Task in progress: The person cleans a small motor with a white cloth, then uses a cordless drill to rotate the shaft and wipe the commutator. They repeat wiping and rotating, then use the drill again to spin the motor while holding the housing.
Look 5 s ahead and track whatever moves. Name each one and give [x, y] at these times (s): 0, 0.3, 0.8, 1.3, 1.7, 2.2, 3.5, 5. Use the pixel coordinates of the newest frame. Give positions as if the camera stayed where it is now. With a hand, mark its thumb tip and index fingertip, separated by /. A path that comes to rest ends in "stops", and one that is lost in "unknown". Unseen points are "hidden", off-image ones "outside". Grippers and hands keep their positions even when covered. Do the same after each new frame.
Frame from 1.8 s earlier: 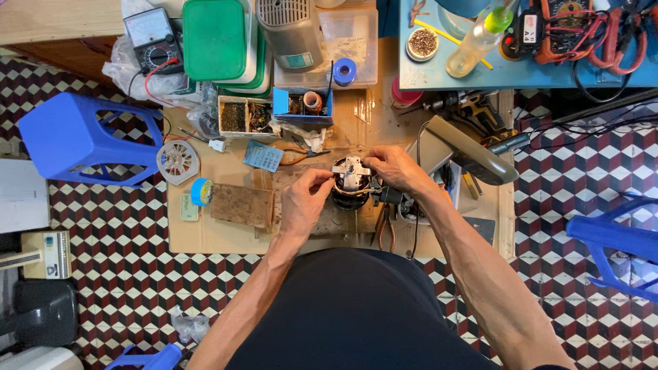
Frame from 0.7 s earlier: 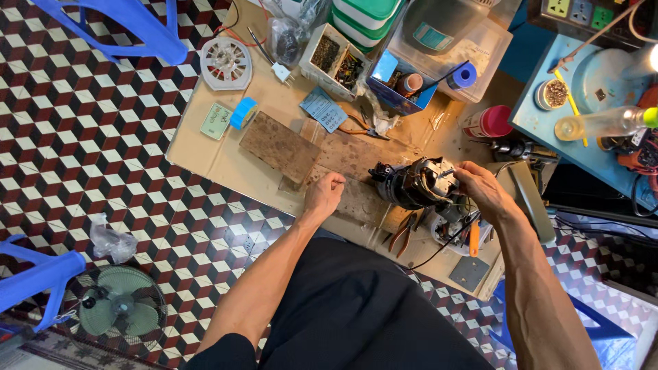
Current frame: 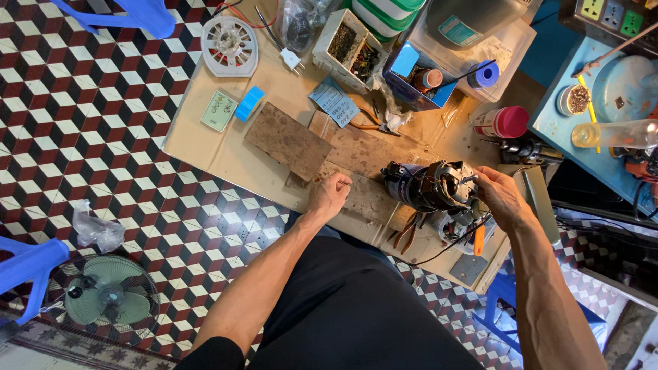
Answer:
small electric fan motor on grey stand: [440, 187] [440, 186] [441, 185] [433, 187] [434, 186] [429, 182] [431, 184] [484, 180]
left hand: [353, 181]/[354, 176] [355, 180]/[356, 175] [353, 184]/[353, 179] [368, 175]/[367, 168] [441, 214]/[457, 148] [444, 193]/[425, 172] [387, 214]/[386, 204] [468, 220]/[449, 179]
right hand: [468, 166]/[459, 175] [469, 170]/[459, 174] [468, 168]/[457, 173] [466, 175]/[455, 180] [451, 182]/[437, 180] [472, 182]/[459, 174] [432, 216]/[450, 152] [473, 210]/[498, 149]

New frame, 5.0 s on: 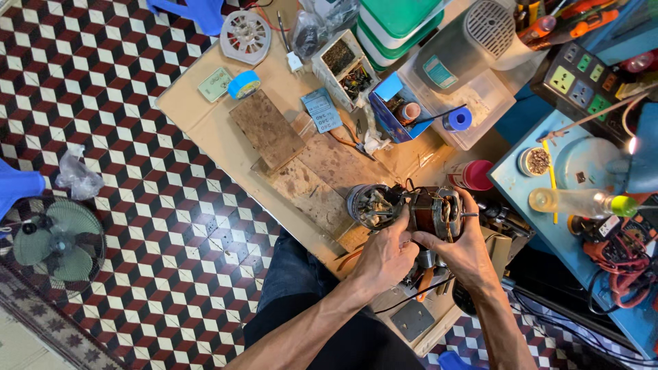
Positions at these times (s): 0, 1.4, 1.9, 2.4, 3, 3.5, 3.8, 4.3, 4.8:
small electric fan motor on grey stand: [434, 213] [479, 210] [460, 205] [454, 205] [458, 204] [465, 196] stops
left hand: [408, 246]/[403, 204] [468, 219]/[471, 207] [460, 210]/[461, 193] [460, 207]/[456, 194] [461, 212]/[449, 206] [473, 193]/[461, 196] [469, 199]/[455, 197] [470, 200]/[453, 204] [469, 207]/[455, 202]
right hand: [416, 239]/[455, 189] [469, 226]/[489, 194] [472, 221]/[466, 190] [478, 221]/[464, 194] [469, 224]/[469, 195] [485, 205]/[467, 184] [487, 202]/[466, 180] [478, 211]/[473, 179] [470, 215]/[473, 183]

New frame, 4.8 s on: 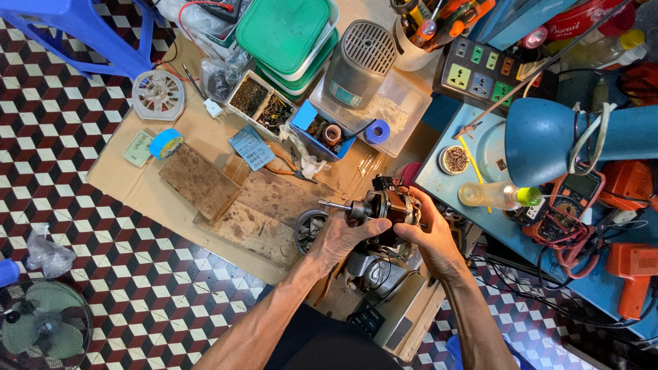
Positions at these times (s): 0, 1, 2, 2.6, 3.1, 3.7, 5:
small electric fan motor on grey stand: [392, 213] [369, 232] [350, 217] [323, 221] [327, 219] [330, 215] [321, 227]
left hand: [384, 229]/[384, 218] [360, 248]/[362, 219] [332, 214]/[340, 203] [301, 218]/[303, 213] [308, 216]/[309, 215] [301, 207]/[312, 205] [246, 197]/[272, 193]
right hand: [399, 229]/[405, 190] [370, 258]/[385, 210] [360, 222]/[364, 187] [357, 185]/[335, 182] [362, 185]/[341, 182] [375, 183]/[351, 178] [424, 263]/[419, 258]

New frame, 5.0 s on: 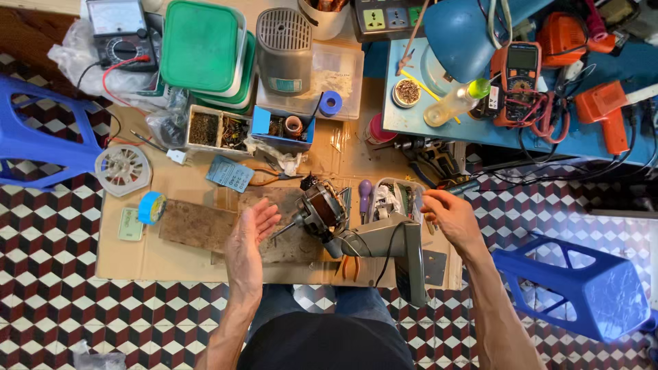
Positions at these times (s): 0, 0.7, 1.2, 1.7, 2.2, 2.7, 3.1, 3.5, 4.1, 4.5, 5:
white cloth: [385, 197] [422, 179] [403, 223] [345, 282] [304, 250] [352, 235] [324, 188] [328, 196] [337, 213] [336, 210] [319, 185]
left hand: [243, 212]/[265, 200] [336, 205]/[336, 190] [390, 225]/[391, 212] [352, 266]/[347, 264] [294, 230]/[294, 233] [318, 239]/[300, 194] [325, 223]/[319, 183] [325, 229]/[319, 190] [325, 233]/[321, 192] [327, 231]/[320, 190] [329, 238]/[317, 191]
right hand: [427, 196]/[421, 195] [433, 178]/[422, 177] [422, 221]/[413, 218] [372, 266]/[366, 257] [326, 264]/[328, 256] [355, 236]/[361, 229] [323, 204]/[324, 193] [328, 212]/[327, 197] [331, 232]/[338, 216] [333, 223]/[336, 211] [326, 192]/[328, 189]

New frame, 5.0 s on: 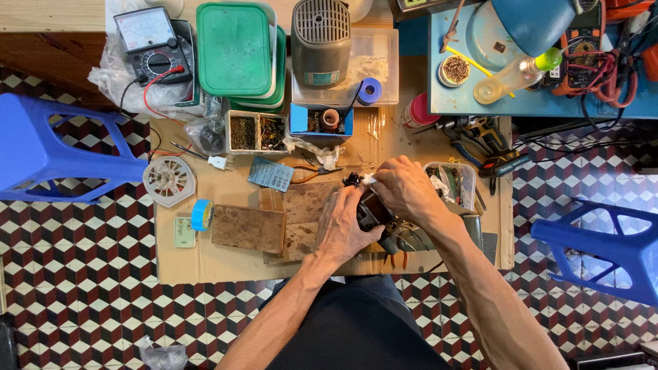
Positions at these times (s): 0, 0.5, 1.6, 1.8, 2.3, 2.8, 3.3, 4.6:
small electric fan motor on grey stand: [372, 209] [366, 214] [363, 211] [361, 212] [355, 218] [350, 219] [355, 218] [384, 207]
white cloth: [368, 180] [373, 184] [382, 219] [382, 221] [379, 225] [370, 214] [405, 234] [277, 258]
left hand: [381, 231]/[364, 185] [380, 231]/[362, 187] [372, 230]/[363, 187] [370, 231]/[361, 187] [365, 237]/[359, 191] [360, 236]/[358, 192] [372, 235]/[363, 190] [276, 254]/[278, 250]
right hand: [373, 185]/[375, 181] [378, 200]/[376, 189] [383, 240]/[384, 220] [382, 239]/[384, 222] [380, 239]/[384, 223] [372, 231]/[376, 212] [413, 238]/[406, 228] [322, 232]/[332, 220]

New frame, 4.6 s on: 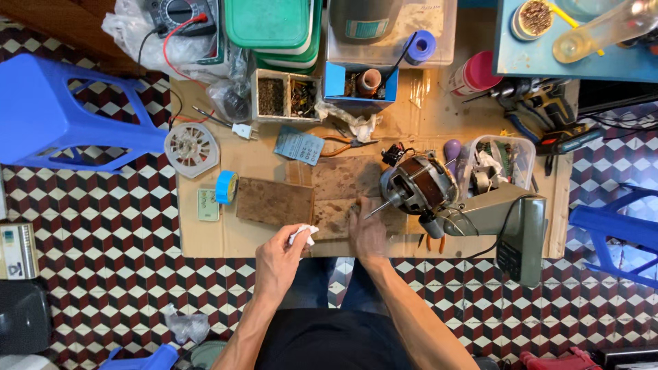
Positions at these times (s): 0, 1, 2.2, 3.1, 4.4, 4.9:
small electric fan motor on grey stand: [419, 185] [410, 190] [407, 194] [408, 192] [408, 193] [413, 198]
white cloth: [305, 235] [379, 199] [378, 208] [380, 206] [382, 204] [405, 178]
left hand: [305, 232]/[306, 228] [401, 193]/[393, 174] [405, 199]/[390, 187] [407, 198]/[394, 185] [408, 196]/[394, 183] [422, 173]/[416, 169]
right hand: [351, 210]/[361, 197] [439, 161]/[441, 149] [427, 166]/[431, 161] [437, 177]/[429, 160] [434, 180]/[428, 166] [430, 178]/[430, 168]

